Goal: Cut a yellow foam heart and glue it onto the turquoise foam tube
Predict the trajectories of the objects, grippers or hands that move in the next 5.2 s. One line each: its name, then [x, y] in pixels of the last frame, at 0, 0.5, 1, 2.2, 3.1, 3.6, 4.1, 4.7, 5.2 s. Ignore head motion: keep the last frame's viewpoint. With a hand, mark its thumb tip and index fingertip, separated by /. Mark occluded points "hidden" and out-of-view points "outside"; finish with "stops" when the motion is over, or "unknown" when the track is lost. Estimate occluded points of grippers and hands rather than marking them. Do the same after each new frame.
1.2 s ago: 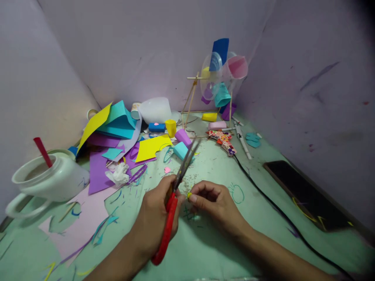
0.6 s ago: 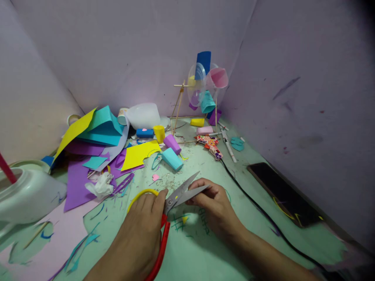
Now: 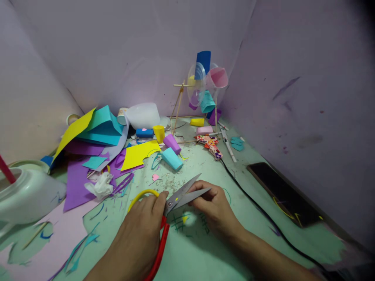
scissors with red and yellow handles: [165, 212] [166, 212] [165, 211] [151, 201] [167, 210] [167, 211] [166, 213] [167, 213] hidden
small yellow foam heart piece: hidden [188, 200] hidden [189, 190] [190, 189] [193, 189] stops
left hand: [159, 214]/[171, 198] [157, 215]/[169, 200] [155, 217]/[168, 198] [153, 205]/[158, 192] [160, 218]/[171, 195] stops
right hand: [189, 202]/[187, 197] [188, 201]/[187, 198] [187, 200]/[186, 196] [189, 190]/[190, 184] [189, 194]/[193, 187] [191, 194]/[205, 191] [192, 194]/[208, 193] stops

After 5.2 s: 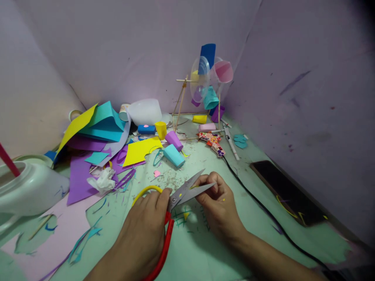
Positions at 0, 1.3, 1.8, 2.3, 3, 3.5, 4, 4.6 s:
scissors with red and yellow handles: hidden [168, 208] [167, 208] [158, 201] [168, 207] [167, 208] [167, 208] hidden
right hand: [194, 190]/[211, 192] [194, 191]/[211, 195] [194, 191]/[212, 195] [195, 187]/[213, 192] [194, 191]/[210, 194] [194, 191]/[210, 194] [193, 193]/[212, 200] [191, 191]/[210, 195]

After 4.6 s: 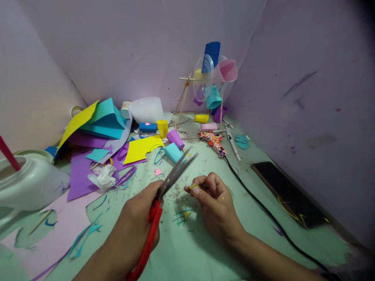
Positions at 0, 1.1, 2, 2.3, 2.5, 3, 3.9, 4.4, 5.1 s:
scissors with red and yellow handles: hidden [151, 195] [149, 190] [151, 190] [148, 190] [111, 185] [115, 184] stops
small yellow foam heart piece: [193, 187] [176, 202] [175, 196] [175, 197] [177, 197] [176, 199] [173, 202] [173, 197] [175, 196]
right hand: [193, 189]/[212, 194] [180, 202]/[197, 202] [174, 204]/[175, 193] [174, 205]/[173, 194] [176, 201]/[175, 194] [174, 202]/[170, 198] [172, 205]/[175, 207] [173, 204]/[175, 196] [177, 191]/[175, 190]

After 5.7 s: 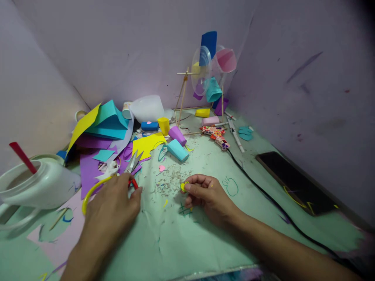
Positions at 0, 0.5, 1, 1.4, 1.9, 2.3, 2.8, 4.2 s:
scissors with red and yellow handles: [124, 178] [124, 181] [117, 170] [167, 193] [170, 199] [170, 199] [170, 200] [119, 184]
left hand: [140, 184]/[136, 183] [123, 192]/[123, 195] [123, 186]/[127, 178] [165, 203]/[173, 186] [162, 209]/[172, 184] [160, 207]/[172, 184] [161, 205]/[172, 188] [151, 184]/[149, 185]
right hand: [183, 187]/[186, 185] [183, 186]/[184, 184] [184, 184]/[184, 180] [188, 185]/[188, 185] [191, 189]/[189, 181] [188, 190]/[188, 184] [190, 190]/[187, 188] [185, 186]/[187, 187]

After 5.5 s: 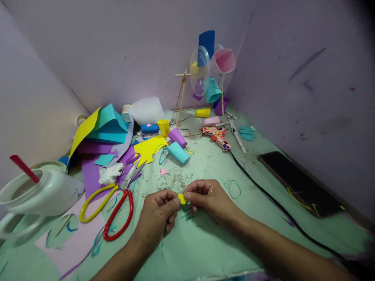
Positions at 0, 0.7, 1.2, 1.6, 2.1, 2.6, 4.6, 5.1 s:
scissors with red and yellow handles: [121, 191] [121, 191] [121, 191] [121, 191] [121, 191] [121, 191] [121, 189] [138, 192]
small yellow foam heart piece: [182, 198] [181, 195] [179, 195] [180, 196] [182, 194] [183, 198] [190, 188] [191, 188]
left hand: [184, 198]/[179, 204] [181, 193]/[178, 200] [178, 192]/[173, 199] [179, 194]/[174, 201] [178, 190]/[179, 203] [186, 197]/[182, 212] [111, 209]/[118, 193] unknown
right hand: [182, 196]/[184, 196] [182, 196]/[183, 193] [185, 189]/[182, 187] [181, 195]/[184, 198] [183, 191]/[187, 196] [184, 192]/[185, 201] [187, 189]/[191, 191] [188, 190]/[193, 188]

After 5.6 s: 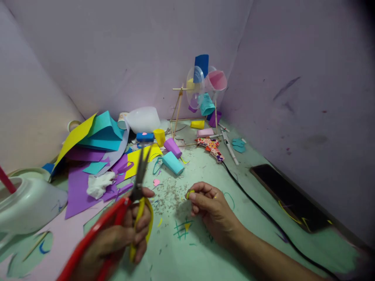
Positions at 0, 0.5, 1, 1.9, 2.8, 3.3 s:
scissors with red and yellow handles: [150, 208] [178, 212] [176, 215] [176, 215] [172, 218] [137, 197]
right hand: [187, 196]/[191, 193] [196, 191]/[200, 188] [194, 200]/[196, 193] [192, 198]/[193, 195] [189, 204]/[193, 200] [191, 196]/[194, 190]

